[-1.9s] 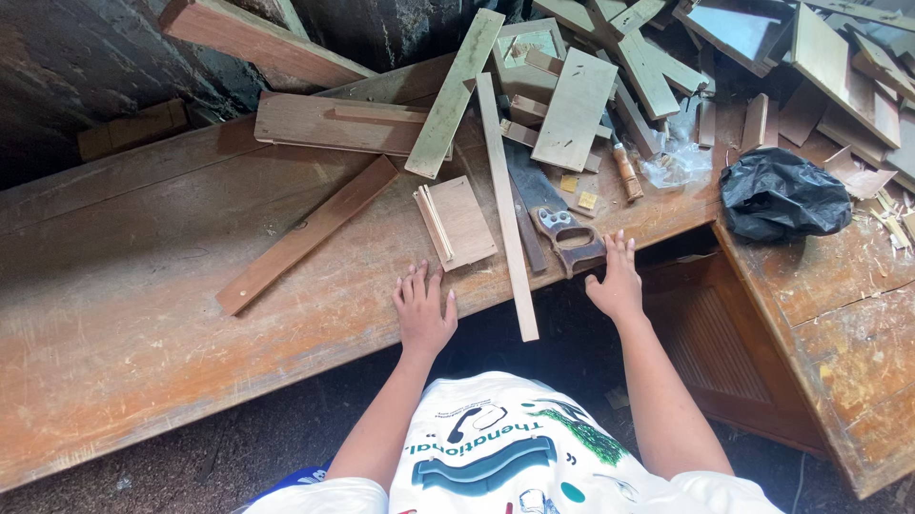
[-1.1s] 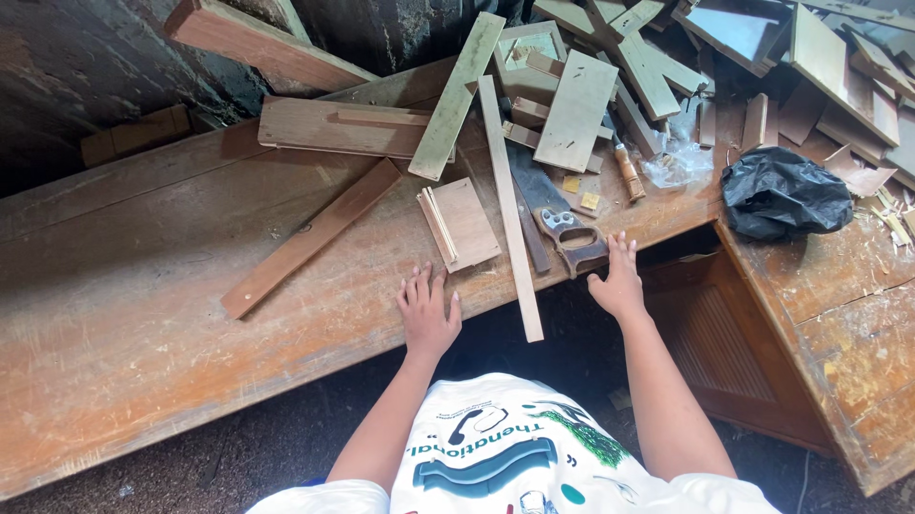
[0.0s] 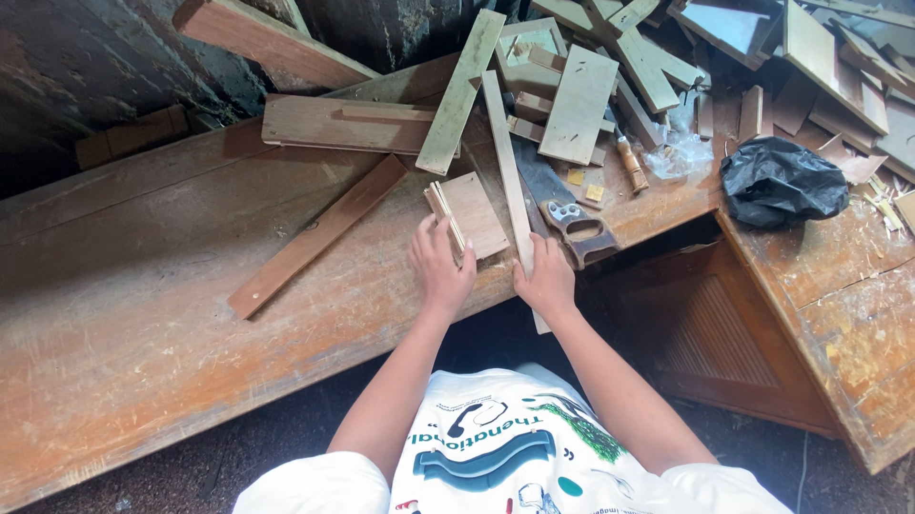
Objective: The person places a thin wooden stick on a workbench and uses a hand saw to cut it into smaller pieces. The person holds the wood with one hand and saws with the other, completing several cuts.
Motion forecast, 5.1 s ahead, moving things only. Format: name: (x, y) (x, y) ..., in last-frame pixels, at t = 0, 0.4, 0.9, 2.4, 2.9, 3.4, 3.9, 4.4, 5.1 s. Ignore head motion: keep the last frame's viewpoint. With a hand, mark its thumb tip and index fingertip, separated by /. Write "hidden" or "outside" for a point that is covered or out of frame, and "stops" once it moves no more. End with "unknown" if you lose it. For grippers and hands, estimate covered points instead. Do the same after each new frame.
long thin wooden stick: (515, 203) (513, 195) (486, 171) (480, 166) (496, 153) (538, 165) (542, 190) (555, 188) (551, 190)
small plywood board with a raised strip: (469, 218) (469, 211) (446, 201) (458, 209) (465, 211) (475, 208) (477, 194) stops
left hand: (467, 246)/(446, 219) (460, 232)/(469, 213) (503, 251)/(481, 217) (443, 205)/(443, 174) (462, 265)/(461, 226) (476, 256)/(451, 243) (442, 210)/(432, 191) (455, 242)/(433, 225) (438, 235)/(431, 230)
right hand: (515, 263)/(532, 236) (511, 246)/(528, 219) (488, 232)/(490, 202) (477, 226)/(490, 216) (488, 207)/(501, 200) (521, 201)/(511, 192) (522, 206)/(513, 196) stops

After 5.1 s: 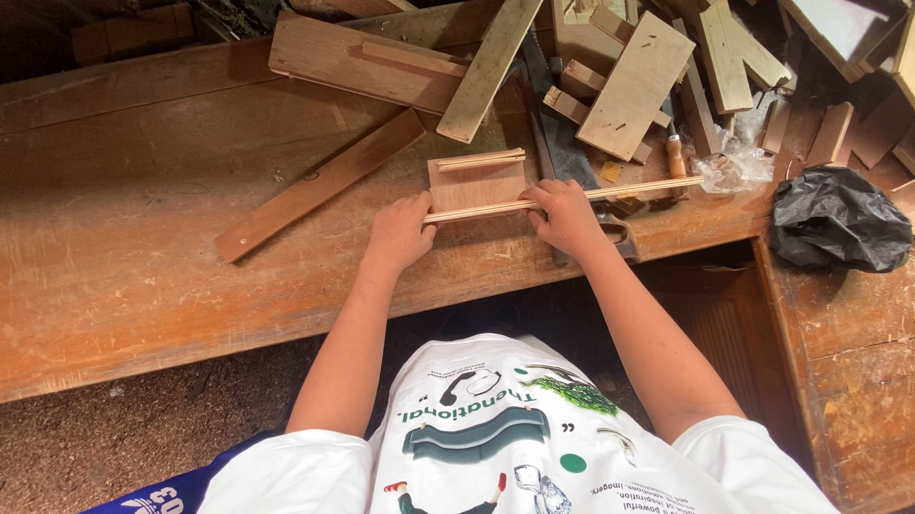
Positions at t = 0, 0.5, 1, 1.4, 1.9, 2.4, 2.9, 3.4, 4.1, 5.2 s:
long thin wooden stick: (562, 200) (561, 204) (564, 204) (569, 199) (566, 197) (540, 196) (546, 189) (551, 180) (570, 174) (544, 202)
hand saw with wooden handle: (570, 163) (570, 163) (570, 163) (570, 163) (570, 163) (570, 163) (597, 151) (589, 156) (704, 248) (566, 216)
left hand: (432, 226)/(425, 219) (432, 225)/(427, 213) (442, 227)/(433, 170) (446, 222)/(434, 166) (441, 213)/(436, 154) (504, 209)/(503, 188) (505, 200)/(509, 186) (503, 197)/(500, 184) (509, 203)/(503, 189) (516, 209)/(511, 197)
right hand: (529, 215)/(523, 199) (527, 219)/(525, 201) (527, 220)/(533, 166) (525, 217)/(533, 161) (534, 210)/(535, 156) (531, 210)/(535, 157) (565, 231)/(590, 224) (572, 227)/(587, 228) (668, 315)/(658, 335) (539, 278)/(537, 299)

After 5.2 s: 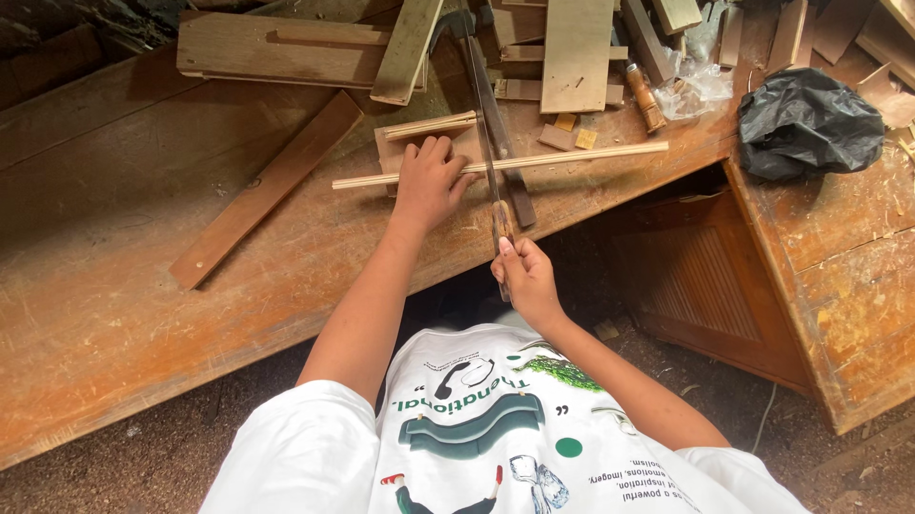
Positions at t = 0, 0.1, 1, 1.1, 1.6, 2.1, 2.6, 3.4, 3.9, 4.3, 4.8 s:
hand saw with wooden handle: (492, 178) (491, 178) (494, 174) (492, 174) (491, 175) (489, 183) (492, 188) (495, 192) (495, 197) (497, 223) (502, 212)
right hand: (504, 245)/(507, 267) (502, 243)/(504, 264) (506, 228)/(505, 252) (505, 227)/(505, 252) (502, 228)/(503, 252) (501, 232)/(504, 258) (504, 244)/(507, 270) (509, 241)/(511, 265) (508, 244)/(510, 269) (511, 271)/(516, 297) (515, 261)/(519, 286)

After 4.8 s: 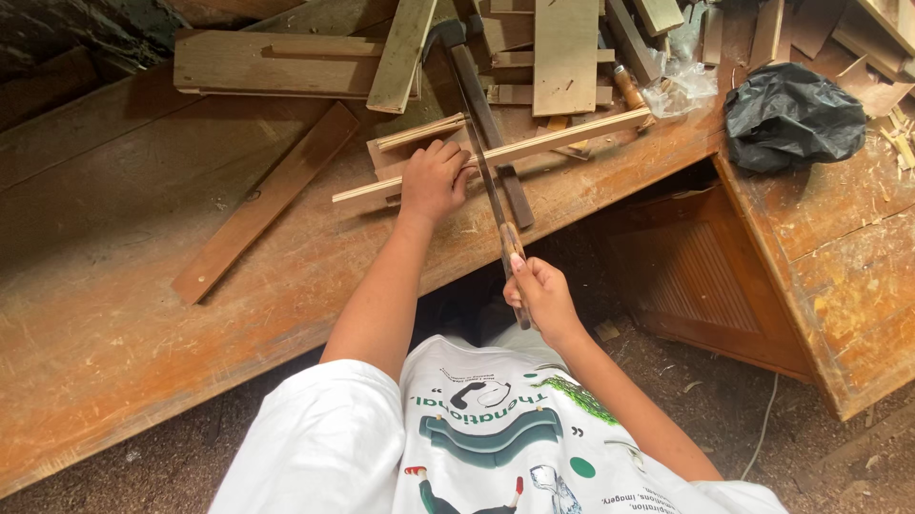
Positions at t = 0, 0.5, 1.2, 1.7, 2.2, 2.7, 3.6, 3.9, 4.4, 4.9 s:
hand saw with wooden handle: (500, 216) (499, 218) (504, 227) (498, 219) (494, 202) (501, 196) (487, 184) (491, 215) (508, 226) (488, 189)
right hand: (514, 264)/(519, 289) (514, 265)/(518, 289) (520, 277)/(523, 301) (514, 261)/(519, 285) (506, 249)/(509, 274) (514, 251)/(519, 276) (502, 232)/(505, 255) (506, 260)/(511, 284) (521, 276)/(521, 300) (500, 236)/(502, 258)

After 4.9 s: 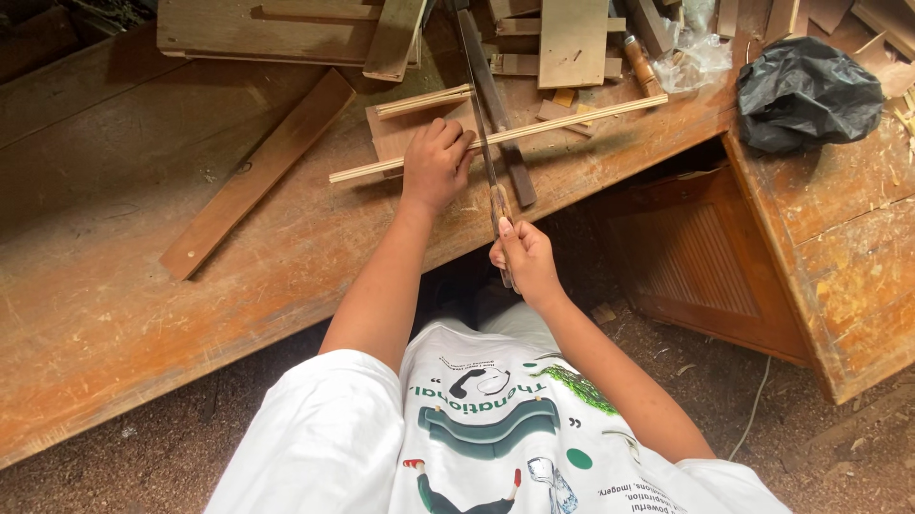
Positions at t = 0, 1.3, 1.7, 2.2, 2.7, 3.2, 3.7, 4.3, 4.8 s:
hand saw with wooden handle: (492, 171) (497, 154) (491, 148) (494, 176) (512, 179) (487, 143) (499, 202) (487, 138) (486, 143)
right hand: (503, 221)/(504, 244) (507, 205)/(509, 230) (502, 200)/(503, 226) (507, 226)/(508, 252) (518, 233)/(520, 258) (499, 197)/(500, 222) (511, 251)/(515, 276) (497, 188)/(497, 214) (494, 202)/(496, 227)

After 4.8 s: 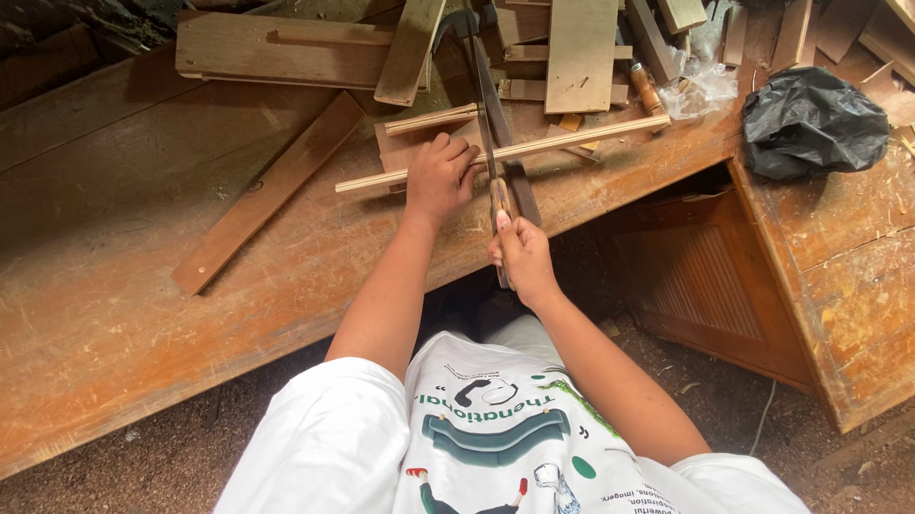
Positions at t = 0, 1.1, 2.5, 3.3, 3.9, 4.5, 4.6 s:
long thin wooden stick: (502, 153) (505, 155) (531, 157) (537, 155) (538, 157) (547, 152) (551, 150)
small plywood board with a raised strip: (430, 144) (430, 144) (430, 144) (430, 144) (430, 144) (445, 156) (448, 156)
hand saw with wooden handle: (492, 163) (494, 166) (421, 195) (412, 178) (414, 176) (421, 178) (427, 180)
left hand: (476, 167)/(477, 153) (479, 169)/(478, 155) (395, 199)/(395, 180) (404, 195)/(401, 178) (402, 197)/(400, 179) (413, 196)/(410, 170) (417, 198)/(413, 179)
right hand: (500, 220)/(502, 244) (505, 218)/(507, 243) (442, 256)/(459, 267) (429, 234)/(438, 251) (426, 231)/(434, 251) (434, 233)/(443, 252) (439, 236)/(448, 255)

